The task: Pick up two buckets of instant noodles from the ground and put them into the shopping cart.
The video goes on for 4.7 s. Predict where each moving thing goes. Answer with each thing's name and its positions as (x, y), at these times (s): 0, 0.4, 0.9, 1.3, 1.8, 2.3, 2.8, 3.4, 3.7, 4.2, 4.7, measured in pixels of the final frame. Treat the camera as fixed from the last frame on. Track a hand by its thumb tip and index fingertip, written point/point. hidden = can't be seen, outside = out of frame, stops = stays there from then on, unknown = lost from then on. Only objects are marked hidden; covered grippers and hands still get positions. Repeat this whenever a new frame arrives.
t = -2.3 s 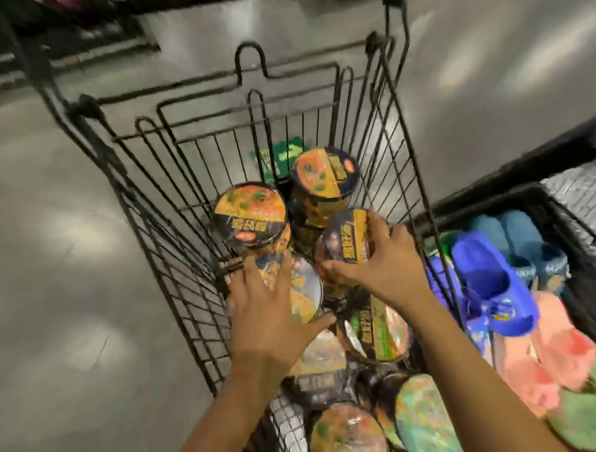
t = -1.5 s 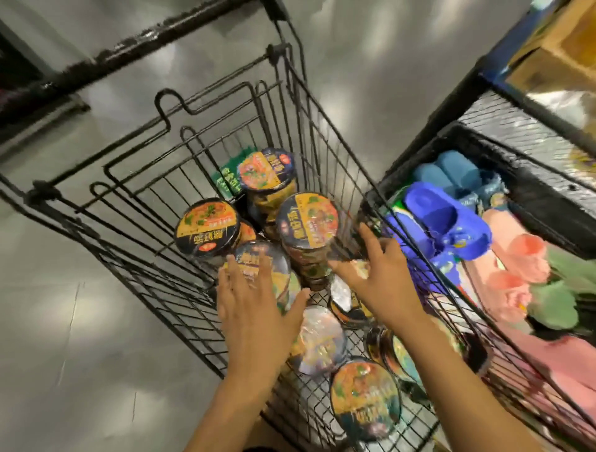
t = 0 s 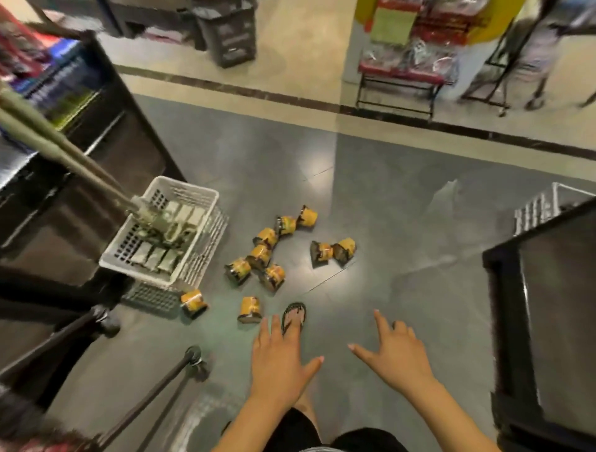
yellow instant noodle bucket with black lid: (321, 253) (321, 253) (321, 253) (321, 253) (322, 249) (310, 244) (311, 244) (311, 243) (310, 245) (316, 235) (314, 191)
yellow instant noodle bucket with black lid: (345, 251) (345, 251) (345, 251) (345, 251) (340, 246) (336, 252) (346, 248) (347, 245) (346, 245) (353, 233) (370, 191)
left hand: (324, 350)/(294, 305) (316, 241)/(299, 213) (324, 240)/(313, 221) (325, 256)/(315, 239) (322, 260)/(317, 233) (323, 250)/(317, 231) (323, 251)/(316, 235) (323, 254)/(317, 233) (319, 253)/(316, 234) (330, 245)/(321, 220) (342, 199)/(318, 159)
right hand: (350, 340)/(378, 306) (346, 244)/(374, 228) (349, 241)/(367, 230) (336, 256)/(348, 245) (332, 249)/(342, 235) (336, 243)/(341, 238) (344, 237)/(351, 235) (337, 254)/(348, 232) (336, 251)/(345, 232) (343, 237)/(354, 216) (354, 192)/(374, 165)

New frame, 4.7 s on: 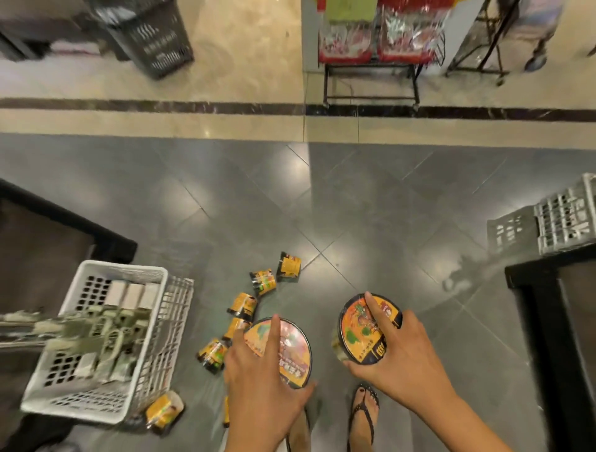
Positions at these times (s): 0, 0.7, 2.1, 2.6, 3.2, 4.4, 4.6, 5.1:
yellow instant noodle bucket with black lid: (276, 353) outside hidden hidden hidden hidden hidden hidden
yellow instant noodle bucket with black lid: (368, 329) outside hidden hidden hidden hidden hidden hidden
left hand: (324, 375)/(273, 305) outside unknown
right hand: (343, 362)/(368, 290) outside/(364, 383) unknown

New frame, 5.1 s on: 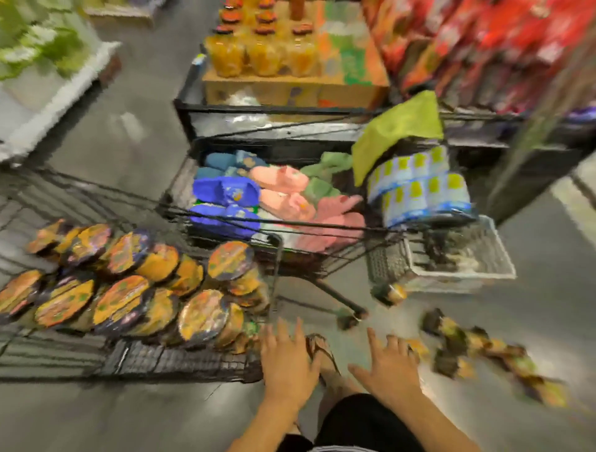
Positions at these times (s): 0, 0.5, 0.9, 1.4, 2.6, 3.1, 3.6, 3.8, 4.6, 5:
yellow noodle bucket with green label: (418, 349) (418, 349) (418, 349) (418, 349) (419, 352) (416, 343) (423, 334) (422, 334) (429, 337) (445, 340)
yellow instant noodle bucket with black lid: (453, 365) (453, 365) (453, 365) (453, 365) (449, 360) (441, 352) (448, 353) (448, 352) (455, 369) (487, 367)
left hand: (320, 347)/(297, 313) (474, 403)/(450, 348) (575, 422)/(539, 365) (506, 376)/(487, 336) (415, 367)/(432, 348) (428, 337)/(422, 324) (432, 348)/(428, 322) (426, 353)/(431, 323) (440, 353)/(432, 323) (461, 362)/(447, 327)
right hand: (347, 356)/(371, 321) (508, 430)/(544, 419) outside (558, 391)/(583, 390) (444, 361)/(458, 353) (448, 355)/(450, 348) (442, 355)/(466, 348) (434, 355)/(461, 342) (444, 371)/(469, 360) (473, 368)/(503, 355)

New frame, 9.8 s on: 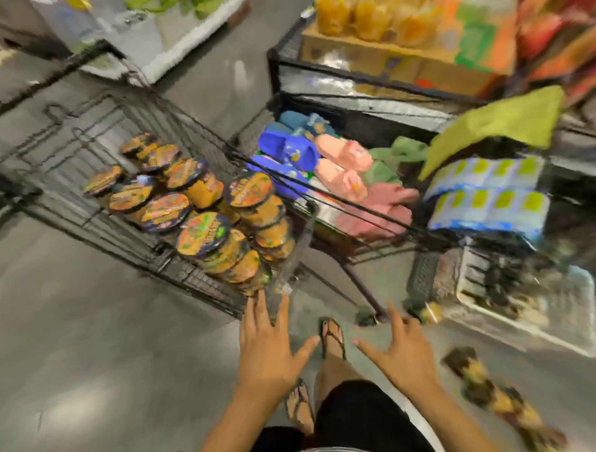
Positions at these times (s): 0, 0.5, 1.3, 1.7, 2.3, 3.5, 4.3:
yellow noodle bucket with green label: (528, 417) (528, 417) (528, 417) (528, 417) (543, 449) outside outside
yellow instant noodle bucket with black lid: (548, 439) (548, 439) (548, 439) outside outside outside outside
left hand: (319, 332)/(284, 287) outside/(478, 385) outside outside/(566, 421) outside/(577, 437) outside outside
right hand: (355, 336)/(389, 302) outside outside outside outside outside outside

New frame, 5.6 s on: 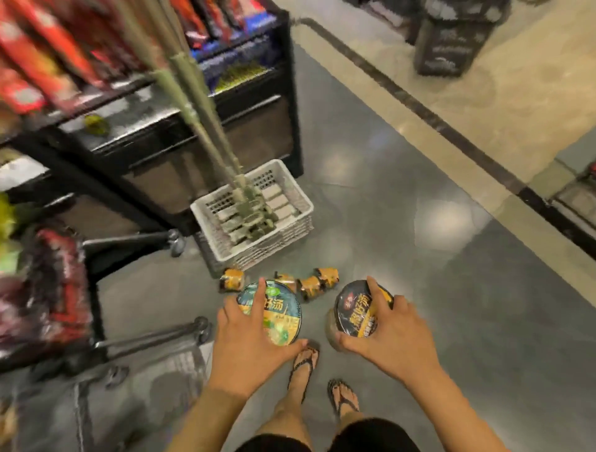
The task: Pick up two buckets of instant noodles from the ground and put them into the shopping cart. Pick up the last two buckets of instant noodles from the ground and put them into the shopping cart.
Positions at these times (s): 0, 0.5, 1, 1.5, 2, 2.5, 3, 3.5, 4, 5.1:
yellow noodle bucket with green label: (270, 314) outside outside outside hidden outside outside outside hidden hidden
yellow instant noodle bucket with black lid: (359, 312) (258, 445) outside outside outside outside outside outside outside hidden
left hand: (309, 340)/(257, 272) outside outside outside outside outside outside outside outside (157, 398)/(131, 350)
right hand: (334, 331)/(368, 273) outside/(225, 402) outside outside outside outside outside outside outside (196, 398)/(239, 348)

